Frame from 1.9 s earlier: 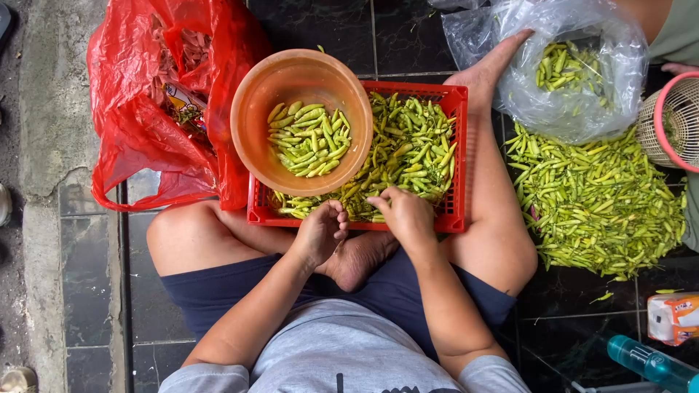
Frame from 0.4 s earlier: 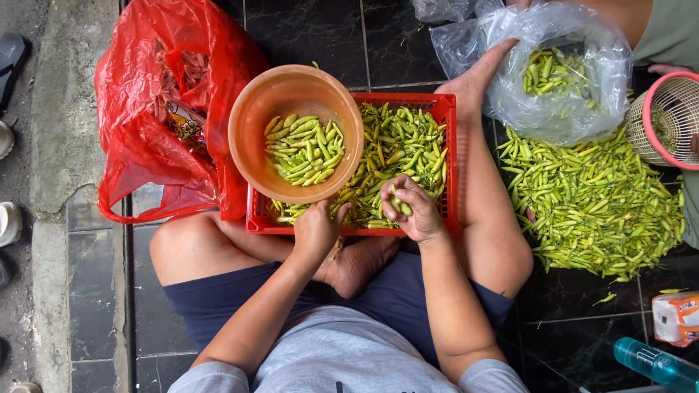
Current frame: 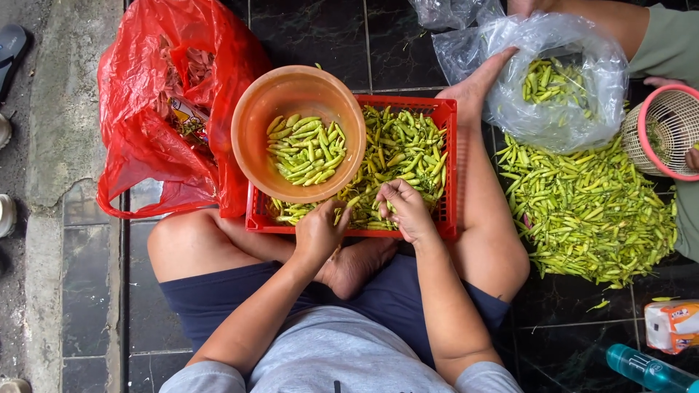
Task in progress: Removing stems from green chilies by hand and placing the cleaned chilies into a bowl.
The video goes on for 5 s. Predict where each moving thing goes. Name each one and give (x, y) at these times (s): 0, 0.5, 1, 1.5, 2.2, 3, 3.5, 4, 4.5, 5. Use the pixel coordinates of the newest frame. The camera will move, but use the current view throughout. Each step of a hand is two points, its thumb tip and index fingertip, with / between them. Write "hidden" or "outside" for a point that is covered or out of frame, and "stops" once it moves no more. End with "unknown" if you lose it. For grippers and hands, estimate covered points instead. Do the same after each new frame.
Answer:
small handful of green chilies: (383, 203) (374, 213) (372, 219) (405, 199) hidden hidden (363, 214) (389, 193) (367, 204) (358, 207)
left hand: (351, 212)/(342, 207) (358, 219)/(358, 213) (355, 216)/(355, 217) (342, 210)/(344, 207) (344, 201)/(346, 205) (343, 200)/(336, 211) (343, 199)/(335, 213) (331, 202)/(337, 203) (353, 204)/(348, 205) (342, 195)/(341, 203)
right hand: (386, 184)/(384, 192) (361, 212)/(362, 207) (358, 225)/(364, 218) (402, 177)/(400, 185) (354, 198)/(355, 192) (350, 213)/(352, 206) (349, 213)/(349, 208) (384, 176)/(382, 172) (360, 206)/(359, 199) (354, 213)/(359, 206)

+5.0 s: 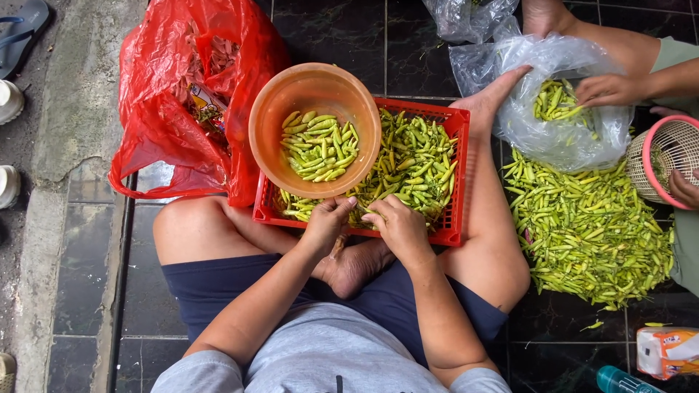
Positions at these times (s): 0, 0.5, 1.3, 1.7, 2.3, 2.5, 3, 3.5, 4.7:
small handful of green chilies: (369, 212) (371, 213) (376, 157) hidden hidden hidden hidden hidden hidden
small handful of green chilies: hidden hidden hidden hidden hidden (376, 200) (380, 209) (391, 198) (392, 210)
left hand: (354, 199)/(353, 207) (351, 203)/(347, 210) (329, 200)/(330, 204) (329, 203)/(338, 195) (351, 205)/(362, 203) (371, 200)/(373, 208) (382, 210)/(380, 205) (382, 216)/(377, 215) (386, 228)/(383, 229)
right hand: (365, 217)/(370, 211) (367, 215)/(369, 210) (354, 155)/(356, 149) (403, 147)/(404, 143) (377, 189)/(377, 184) (376, 204)/(378, 201) (382, 204)/(382, 206) (385, 203)/(387, 201) (376, 211)/(374, 202)

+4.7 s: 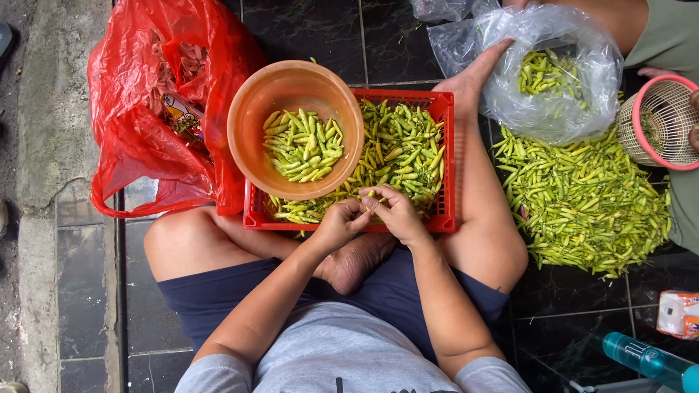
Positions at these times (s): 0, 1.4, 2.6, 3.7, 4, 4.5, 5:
small handful of green chilies: (377, 198) hidden (380, 198) (372, 208) (370, 207) (375, 207) (431, 193)
left hand: (374, 216)/(370, 218) (343, 195)/(351, 206) (372, 216)/(377, 217) (361, 197)/(360, 202) (356, 197)/(354, 203) (357, 200)/(354, 204) (362, 182)/(371, 190)
right hand: (361, 200)/(357, 191) (384, 192)/(380, 185) (389, 181)/(386, 191) (367, 211)/(370, 204) (365, 210)/(366, 204) (371, 210)/(373, 205) (436, 176)/(427, 171)

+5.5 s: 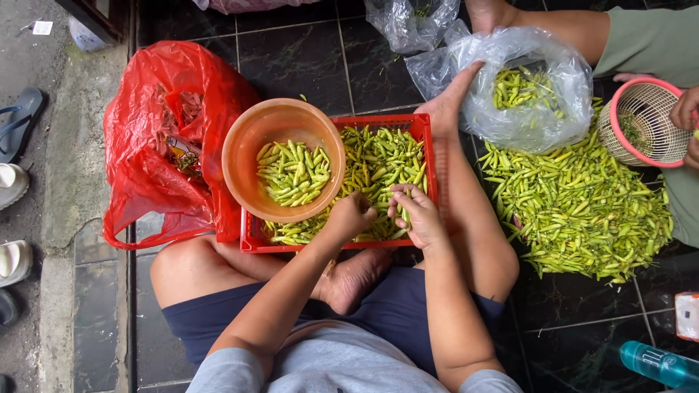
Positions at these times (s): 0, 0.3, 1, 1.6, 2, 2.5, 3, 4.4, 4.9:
small handful of green chilies: (402, 219) (387, 207) (410, 210) (388, 201) (380, 210) (386, 224) (313, 172) hidden hidden
small clear snack packet: (330, 265) (330, 265) (330, 265) (330, 265) hidden hidden hidden (314, 266) (335, 251)
left hand: (371, 211)/(366, 210) (369, 198)/(367, 201) (359, 216)/(363, 217) (346, 220)/(357, 219) (373, 214)/(373, 229) (369, 225)/(370, 232) (334, 223)/(338, 232) (309, 285)/(307, 243) (331, 261)/(326, 249)
right hand: (397, 194)/(394, 188) (370, 211)/(375, 202) (402, 196)/(404, 191) (376, 203)/(383, 196) (374, 202)/(373, 203) (376, 199)/(372, 207) (317, 134)/(314, 142) (307, 261)/(306, 259) (357, 205)/(335, 211)

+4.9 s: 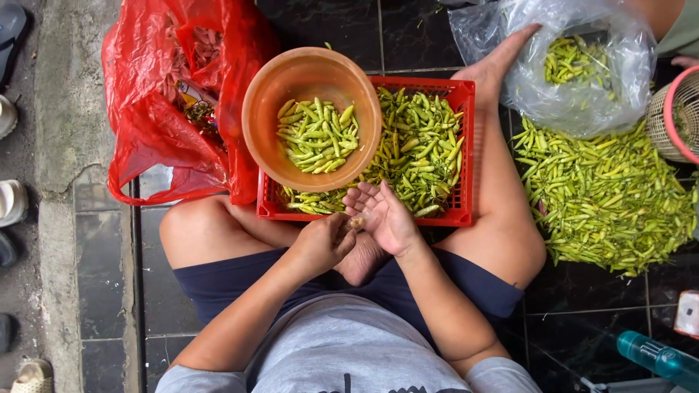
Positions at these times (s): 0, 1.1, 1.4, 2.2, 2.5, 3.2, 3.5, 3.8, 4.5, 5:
small clear snack packet: (352, 225) (354, 214) (355, 214) (357, 213) (358, 212) (373, 250) hidden hidden hidden hidden
a few peanuts: hidden hidden hidden hidden hidden (398, 195) (416, 183) (418, 178) hidden hidden
left hand: (356, 238)/(349, 224) (360, 227)/(346, 224) (359, 226)/(347, 221) (355, 221)/(350, 210) (357, 222)/(349, 213) (382, 251)/(385, 250) (374, 247)/(378, 243) (368, 241)/(370, 234) (362, 261)/(371, 238) (375, 253)/(377, 250)
right hand: (386, 181)/(361, 185) (375, 187)/(358, 192) (373, 187)/(357, 192) (372, 191)/(357, 196) (372, 191)/(355, 197) (417, 175)/(390, 177) (440, 159)/(403, 164) (458, 139)/(396, 153) (463, 128)/(460, 97) (394, 167)/(396, 159)

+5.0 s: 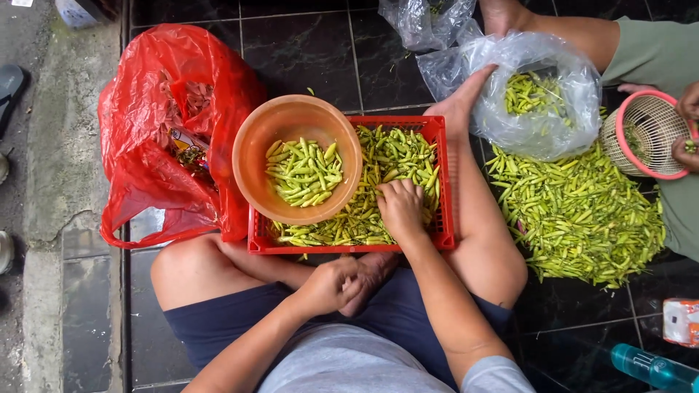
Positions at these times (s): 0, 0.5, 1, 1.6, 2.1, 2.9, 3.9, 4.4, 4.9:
small handful of green chilies: hidden (374, 226) (370, 230) (399, 192) (385, 208) (388, 210) (378, 210) (371, 214) (389, 200)
left hand: (362, 283)/(364, 280) (365, 224)/(362, 212) (363, 222)/(364, 227) (359, 220)/(361, 215) (355, 211)/(356, 204) (355, 206)/(357, 215) (358, 211)/(364, 209) (368, 220)/(368, 218) (359, 213)/(360, 212)
right hand: (377, 197)/(378, 189) (371, 230)/(370, 224) (373, 230)/(371, 227) (403, 180)/(399, 181) (372, 206)/(379, 202) (376, 211)/(376, 207) (375, 211)/(375, 205) (370, 210)/(372, 208) (391, 195)/(388, 184)

